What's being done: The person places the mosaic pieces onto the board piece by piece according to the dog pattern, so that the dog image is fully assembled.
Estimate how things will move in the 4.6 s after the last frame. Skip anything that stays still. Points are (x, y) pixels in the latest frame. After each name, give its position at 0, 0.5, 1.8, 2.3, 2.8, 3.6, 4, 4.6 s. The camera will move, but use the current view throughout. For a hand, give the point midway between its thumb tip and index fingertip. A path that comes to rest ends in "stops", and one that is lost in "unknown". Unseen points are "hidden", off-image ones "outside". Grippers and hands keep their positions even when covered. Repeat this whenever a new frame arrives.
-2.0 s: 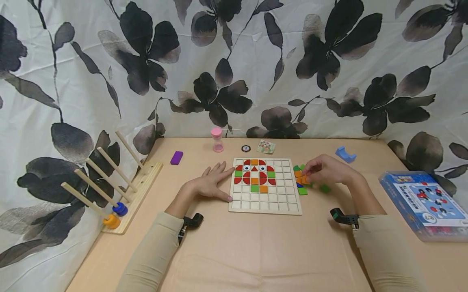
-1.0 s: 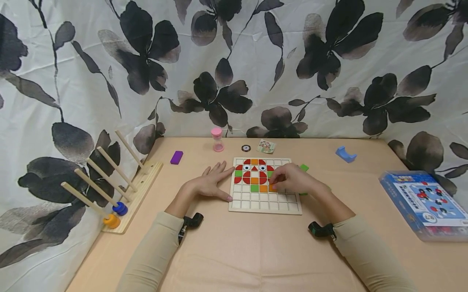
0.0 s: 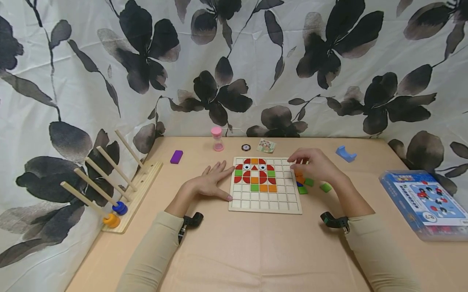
dark green quarter-circle tile: (296, 167) (296, 167) (289, 174) (281, 188) stops
right hand: (289, 165) (296, 165) (288, 174) (279, 188) (279, 190) (299, 182) stops

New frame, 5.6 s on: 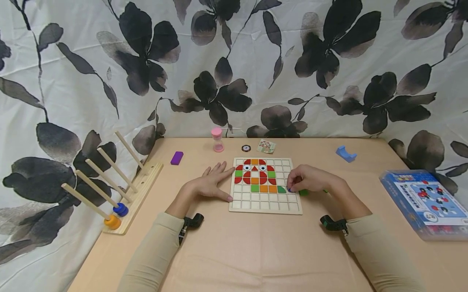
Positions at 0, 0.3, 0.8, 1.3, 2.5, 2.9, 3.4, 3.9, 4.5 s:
green square tile: (307, 169) (307, 169) (307, 169) (307, 169) (255, 192) stops
right hand: (289, 190) (289, 191) (291, 184) (309, 165) (255, 195) (254, 200) (258, 195) (295, 174) (306, 181)

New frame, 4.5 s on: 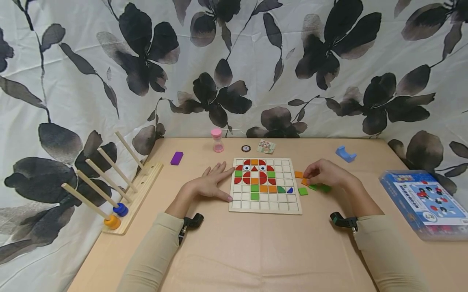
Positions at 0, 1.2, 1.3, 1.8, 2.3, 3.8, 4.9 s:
orange square tile: (306, 181) (278, 181) (272, 186) (263, 196) (263, 197) (267, 195) (267, 195)
orange square tile: (298, 174) (298, 174) (298, 174) (298, 174) (298, 174) (290, 170) (274, 195)
right hand: (305, 181) (278, 179) (271, 184) (262, 196) (261, 197) (290, 168) (271, 194)

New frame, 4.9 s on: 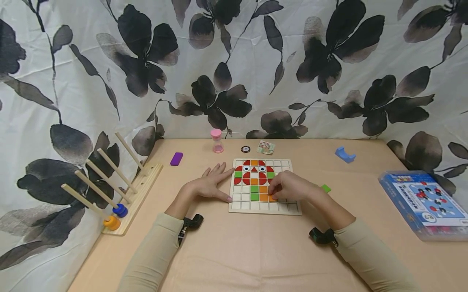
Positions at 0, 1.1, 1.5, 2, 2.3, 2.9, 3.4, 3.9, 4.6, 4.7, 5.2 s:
green square tile: (326, 188) (327, 189) (325, 185) (312, 178) (294, 184) (284, 197) stops
green square tile: (314, 188) (314, 188) (314, 188) (314, 188) (314, 188) (314, 188) (314, 188) (314, 188) (315, 183) (312, 179) (269, 188)
right hand: (270, 198) (319, 186) (325, 187) (312, 176) (295, 182) (282, 197) (282, 199) (294, 184) (314, 184) (311, 180) (269, 187)

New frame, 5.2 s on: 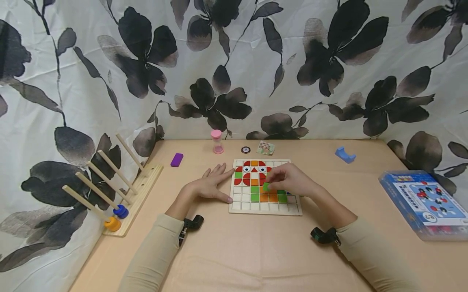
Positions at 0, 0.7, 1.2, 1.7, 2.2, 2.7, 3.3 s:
green square tile: (266, 187) (254, 206) stops
right hand: (266, 186) (252, 207) (252, 207) (282, 180) (304, 192) (305, 188) (303, 186)

